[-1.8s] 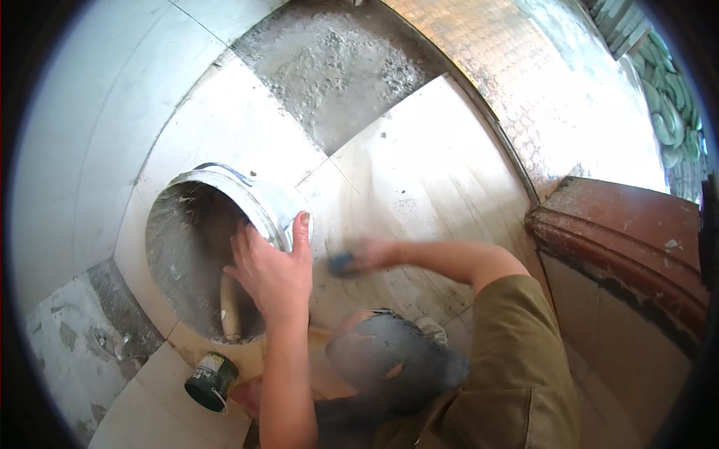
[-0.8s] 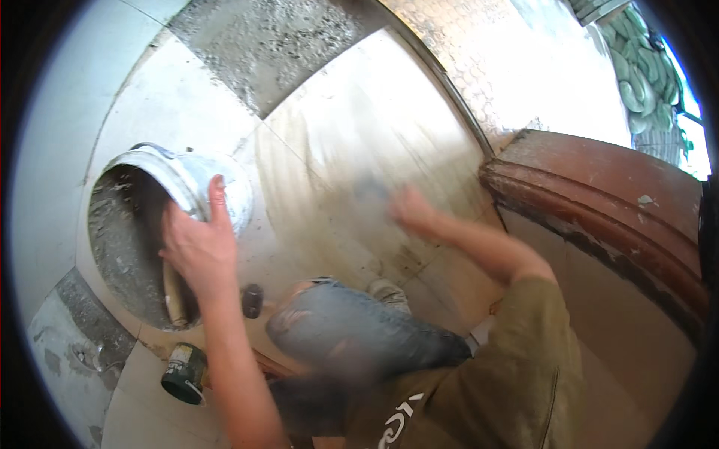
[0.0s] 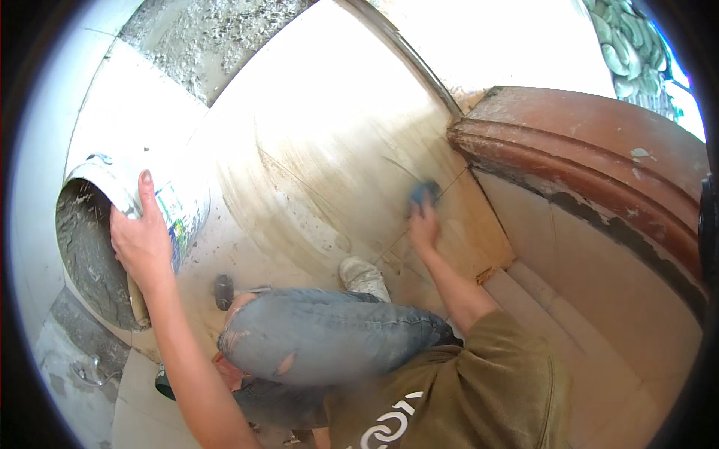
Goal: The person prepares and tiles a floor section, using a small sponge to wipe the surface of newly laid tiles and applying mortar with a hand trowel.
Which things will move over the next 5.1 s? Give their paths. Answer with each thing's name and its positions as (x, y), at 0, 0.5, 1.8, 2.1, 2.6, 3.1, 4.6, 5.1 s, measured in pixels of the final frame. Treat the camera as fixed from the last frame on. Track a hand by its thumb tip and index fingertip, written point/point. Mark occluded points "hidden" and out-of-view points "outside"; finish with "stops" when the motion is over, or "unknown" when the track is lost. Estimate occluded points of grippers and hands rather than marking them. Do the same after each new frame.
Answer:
blue sponge: (425, 195) (387, 255) (381, 249) (364, 226) (390, 256) (412, 207) (408, 224) (346, 190)
left hand: (145, 171)/(127, 191) (135, 172)/(114, 192) (141, 162)/(120, 176) (139, 168)/(119, 180) (144, 165)/(121, 178) (137, 168)/(114, 185) (141, 162)/(119, 181) (144, 166)/(122, 183)
right hand: (414, 203)/(423, 190) (383, 263)/(375, 248) (384, 256)/(378, 243) (371, 246)/(364, 232) (389, 262)/(386, 250) (404, 224)/(405, 215) (404, 225)/(407, 223) (347, 208)/(358, 181)

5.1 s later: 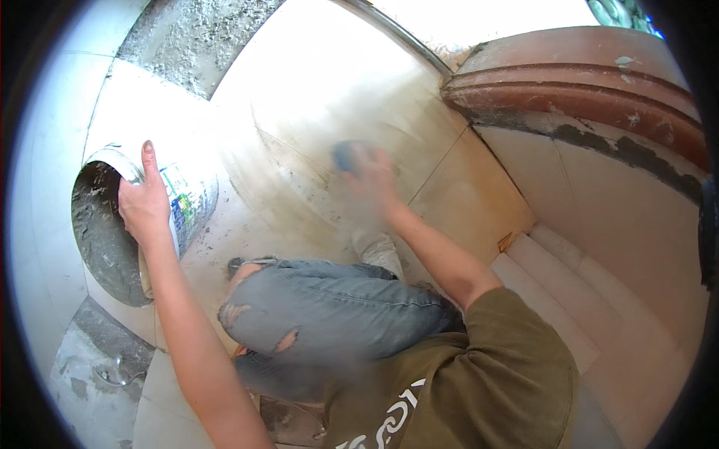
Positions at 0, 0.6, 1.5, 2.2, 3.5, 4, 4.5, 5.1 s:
blue sponge: (349, 156) (365, 195) (450, 259) (145, 378) hidden hidden hidden hidden
left hand: (152, 142)/(133, 167) (153, 140)/(137, 168) (158, 128)/(140, 157) (143, 374)/(140, 372) (204, 364)/(202, 362) (198, 363)/(198, 360) (203, 361)/(203, 360) (196, 366)/(199, 361)
right hand: (353, 174)/(360, 146) (369, 210)/(358, 192) (453, 264)/(454, 259) (126, 286)/(123, 260) (152, 275)/(160, 266) (153, 272)/(164, 263) (157, 267)/(163, 261) (151, 280)/(166, 267)

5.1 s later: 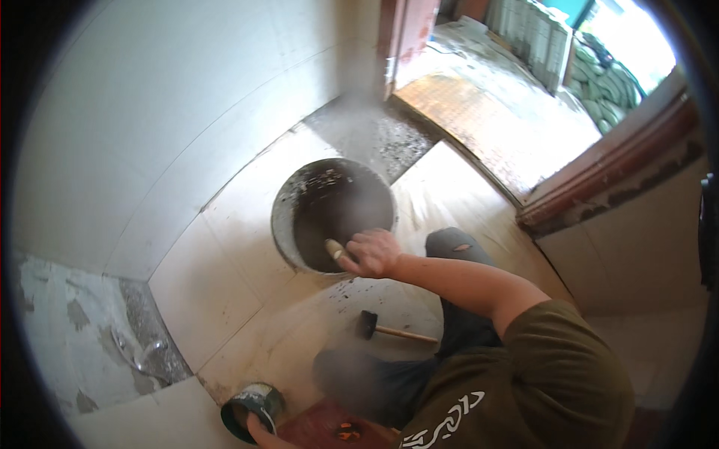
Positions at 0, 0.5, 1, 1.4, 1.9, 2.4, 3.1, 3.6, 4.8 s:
blue sponge: hidden hidden hidden hidden hidden hidden (304, 258) (394, 96) hidden
left hand: (243, 406)/(245, 406) (242, 380)/(238, 382) (243, 367)/(238, 368) (241, 359)/(235, 361) (247, 351)/(240, 354) (231, 355)/(223, 360) (337, 227)/(304, 243) (415, 100)/(393, 106) outside
right hand: (345, 258)/(360, 256) (344, 261)/(356, 257) (343, 260)/(355, 256) (344, 260)/(351, 253) (344, 263)/(354, 260) (353, 257)/(357, 243) (594, 298)/(570, 330) (566, 71)/(558, 90) (562, 28)/(563, 38)

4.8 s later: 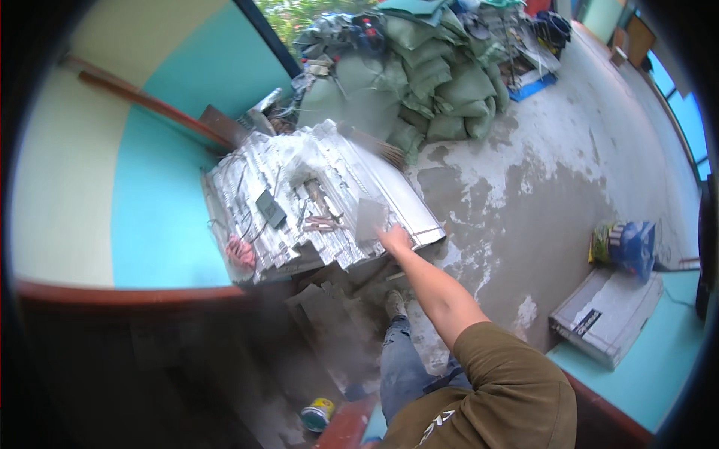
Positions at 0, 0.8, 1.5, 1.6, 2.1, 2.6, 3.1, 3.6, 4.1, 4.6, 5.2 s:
blue sponge: hidden (392, 309) (576, 391) (576, 406) (596, 435) (570, 411) (547, 405) (554, 402) (557, 401) (559, 402) (564, 400)
flat rectangular metal scraper: (372, 219) (445, 391) outside outside outside (566, 419) (563, 406) (573, 375) (572, 387) (574, 382) (584, 384)
left hand: (371, 427)/(362, 425) (404, 324)/(402, 312) (572, 397)/(572, 393) (571, 412)/(573, 408) (592, 441)/(596, 433) (569, 417)/(571, 408) (547, 411)/(546, 405) (554, 411)/(553, 401) (555, 409)/(556, 399) (558, 409)/(558, 399) (563, 407)/(564, 397)
right hand: (375, 229)/(394, 230) (498, 396)/(497, 395) outside outside outside (568, 422)/(566, 422) (569, 400)/(568, 398) (573, 380)/(572, 375) (574, 391)/(572, 391) (574, 386)/(575, 383) (588, 381)/(587, 378)

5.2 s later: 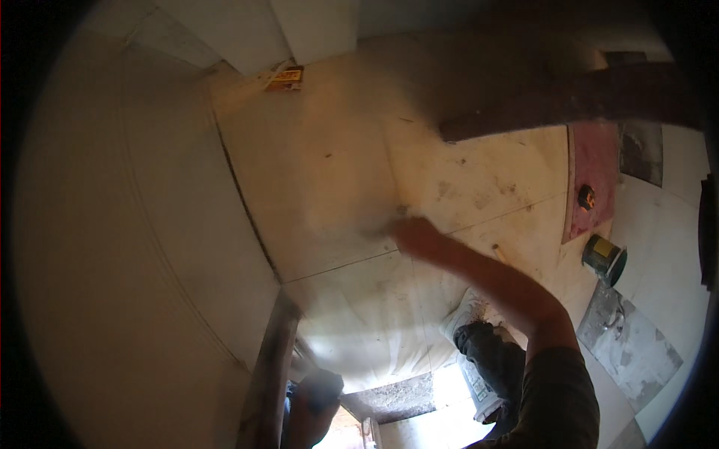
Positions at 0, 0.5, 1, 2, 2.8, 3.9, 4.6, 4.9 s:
blue sponge: (324, 387) (338, 386) (357, 406) (355, 397) (359, 407) (367, 402) hidden hidden
flat rectangular metal scraper: (384, 228) (315, 189) (379, 348) (441, 214) (393, 248) (420, 132) (429, 379) (422, 440)
left hand: (338, 405)/(320, 374) (361, 404)/(344, 370) (365, 424)/(364, 397) (369, 416)/(364, 380) (373, 426)/(370, 391) (371, 420)/(361, 384) unknown
right hand: (383, 207)/(371, 204) (312, 200)/(300, 188) (378, 348)/(373, 334) (449, 211)/(450, 206) (392, 256)/(391, 240) (415, 146)/(412, 140) (421, 405)/(416, 383) (418, 448)/(416, 436)

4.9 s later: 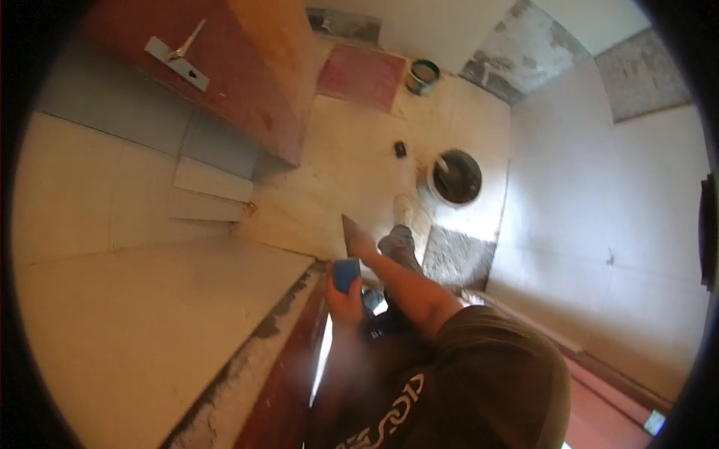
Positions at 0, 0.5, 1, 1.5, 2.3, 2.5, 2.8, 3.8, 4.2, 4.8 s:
blue sponge: (346, 275) (316, 297) (332, 281) (323, 265) (348, 333) (364, 331) (360, 329) (320, 364) (341, 358) (346, 347)
flat rectangular metal scraper: (352, 233) (457, 283) (427, 334) (425, 382) (358, 423) (343, 431) (341, 437) (397, 437) (423, 435) (469, 385)
left hand: (356, 279)/(337, 263) (323, 291)/(314, 287) (346, 278)/(338, 272) (339, 265)/(332, 256) (359, 340)/(350, 328) (372, 340)/(369, 327) (368, 337)/(363, 322) (329, 370)/(319, 357) (351, 359)/(340, 349) (357, 342)/(347, 336)
right hand: (353, 237)/(353, 236) (458, 286)/(460, 283) (432, 341)/(429, 340) (423, 386)/(421, 384) (348, 425)/(349, 421) (339, 432)/(341, 428) (336, 436)/(338, 432) (396, 440)/(395, 438) (422, 438)/(423, 434) (468, 389)/(473, 384)

